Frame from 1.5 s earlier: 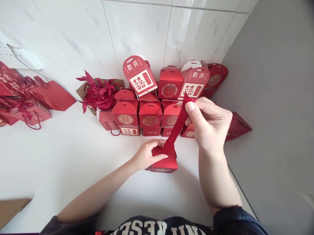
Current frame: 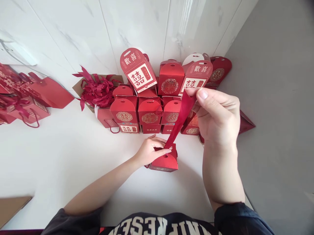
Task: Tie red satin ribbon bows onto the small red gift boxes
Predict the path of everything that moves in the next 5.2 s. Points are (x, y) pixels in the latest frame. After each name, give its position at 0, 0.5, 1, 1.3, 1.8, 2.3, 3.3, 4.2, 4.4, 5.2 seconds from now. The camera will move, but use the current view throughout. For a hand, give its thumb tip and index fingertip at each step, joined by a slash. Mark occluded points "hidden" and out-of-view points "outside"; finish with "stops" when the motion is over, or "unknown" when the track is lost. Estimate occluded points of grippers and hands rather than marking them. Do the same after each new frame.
small red gift box: (164, 159) (164, 159) (165, 159) (164, 159) (163, 159) (164, 158) (165, 158) (163, 152) (163, 155) (162, 155)
red satin ribbon: (180, 122) (171, 132) (168, 141) (169, 141) (171, 139) (175, 128) (185, 132) (190, 132) (181, 133) (139, 155)
left hand: (171, 151)/(171, 153) (171, 150)/(168, 155) (167, 148)/(169, 155) (170, 149)/(169, 155) (168, 154)/(166, 149) (168, 152)/(164, 153) (170, 156)/(171, 149) (165, 152)/(166, 155) (164, 152)/(165, 152) (162, 150)/(165, 151)
right hand: (197, 93)/(189, 91) (184, 130)/(178, 130) (174, 149)/(167, 144) (168, 143)/(165, 145) (169, 139)/(167, 139) (181, 111)/(182, 111) (201, 118)/(216, 83) (209, 109)/(248, 85) (187, 124)/(213, 93) (165, 144)/(162, 145)

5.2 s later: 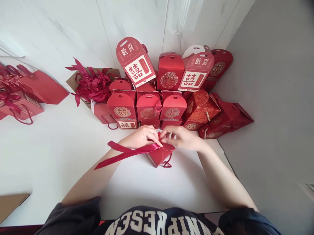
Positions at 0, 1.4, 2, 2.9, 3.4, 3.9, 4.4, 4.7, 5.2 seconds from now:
red satin ribbon: (137, 151) (152, 157) (155, 150) (158, 148) (159, 143) (156, 158) (158, 156) (158, 159) (158, 161)
left hand: (161, 146)/(164, 147) (151, 146)/(155, 149) (157, 146)/(158, 150) (160, 141)/(160, 148) (161, 144)/(153, 150) (159, 145)/(158, 150) (164, 143)/(160, 151) (164, 143)/(160, 150) (158, 147)/(160, 151)
right hand: (164, 140)/(160, 141) (164, 148)/(153, 151) (165, 136)/(165, 131) (173, 151)/(167, 146) (146, 175)/(135, 183) (165, 146)/(157, 149) (187, 132)/(190, 131) (168, 160)/(157, 155) (162, 151)/(160, 157)

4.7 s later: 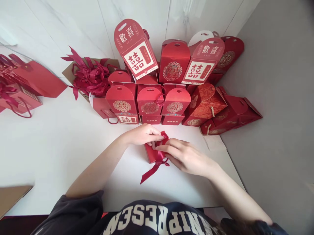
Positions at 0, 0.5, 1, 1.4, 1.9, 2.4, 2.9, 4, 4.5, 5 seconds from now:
red satin ribbon: (158, 155) (159, 157) (150, 150) (152, 148) (157, 152) (158, 155) (158, 152) (155, 149) (153, 152) (153, 153)
left hand: (166, 139)/(161, 146) (159, 142)/(161, 147) (158, 143)/(159, 148) (161, 141)/(160, 147) (162, 143)/(158, 148) (168, 148)/(155, 152) (152, 152)/(158, 151) (154, 155)/(158, 144) (152, 155)/(160, 145) (155, 151)/(158, 144)
right hand: (170, 156)/(158, 150) (164, 147)/(161, 153) (153, 144)/(153, 144) (154, 141)/(156, 132) (162, 138)/(161, 136) (163, 138)/(161, 137) (166, 139)/(164, 140) (169, 139)/(164, 139) (158, 144)/(164, 145) (160, 146)/(159, 146)

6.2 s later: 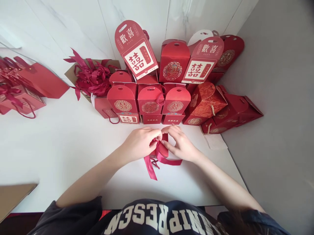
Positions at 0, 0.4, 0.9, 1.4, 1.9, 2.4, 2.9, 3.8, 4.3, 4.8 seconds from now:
small red gift box: (158, 146) (156, 140) (155, 141) (156, 140) stops
red satin ribbon: (156, 153) (155, 138) (154, 138) (156, 136) (156, 136) (157, 137) (158, 136) (156, 136) (156, 138) (156, 139)
left hand: (154, 141)/(158, 142) (153, 136)/(155, 137) (152, 135)/(153, 139) (153, 135)/(153, 138) (154, 136)/(154, 138) (154, 135)/(154, 138) (154, 135)/(155, 139) (157, 140)/(158, 136) (152, 138)/(150, 145) (150, 141)/(147, 144)
right hand: (164, 141)/(160, 137) (162, 136)/(159, 136) (163, 134)/(161, 134) (163, 136)/(161, 134) (163, 137)/(161, 130) (166, 135)/(162, 124) (176, 126)/(170, 126) (162, 136)/(169, 138) (161, 137)/(167, 138) (164, 134)/(172, 138)

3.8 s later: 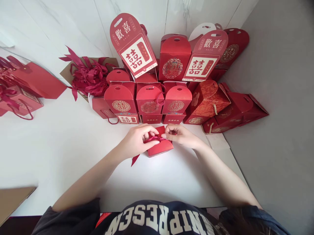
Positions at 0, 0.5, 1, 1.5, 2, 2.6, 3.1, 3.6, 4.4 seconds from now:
left hand: (157, 142)/(158, 138) (152, 139)/(150, 147) (150, 142)/(147, 146) (146, 144)/(140, 148) (153, 143)/(147, 148) (150, 139)/(153, 138) (153, 134)/(147, 146) (155, 138)/(156, 141) (153, 142)/(156, 146)

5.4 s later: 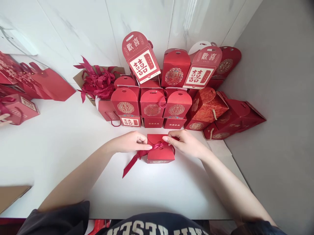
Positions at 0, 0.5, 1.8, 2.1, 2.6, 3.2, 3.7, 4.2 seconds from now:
left hand: (154, 148)/(144, 152) (154, 154)/(144, 156) (149, 149)/(145, 156) (150, 149)/(145, 152) (140, 152)/(140, 152) (152, 142)/(153, 145) (155, 137)/(153, 142) (156, 145)/(157, 143)
right hand: (164, 138)/(175, 146) (166, 146)/(175, 151) (166, 143)/(177, 147) (167, 141)/(176, 146) (166, 142)/(171, 146) (166, 141)/(170, 146) (170, 140)/(173, 144) (164, 142)/(158, 140)

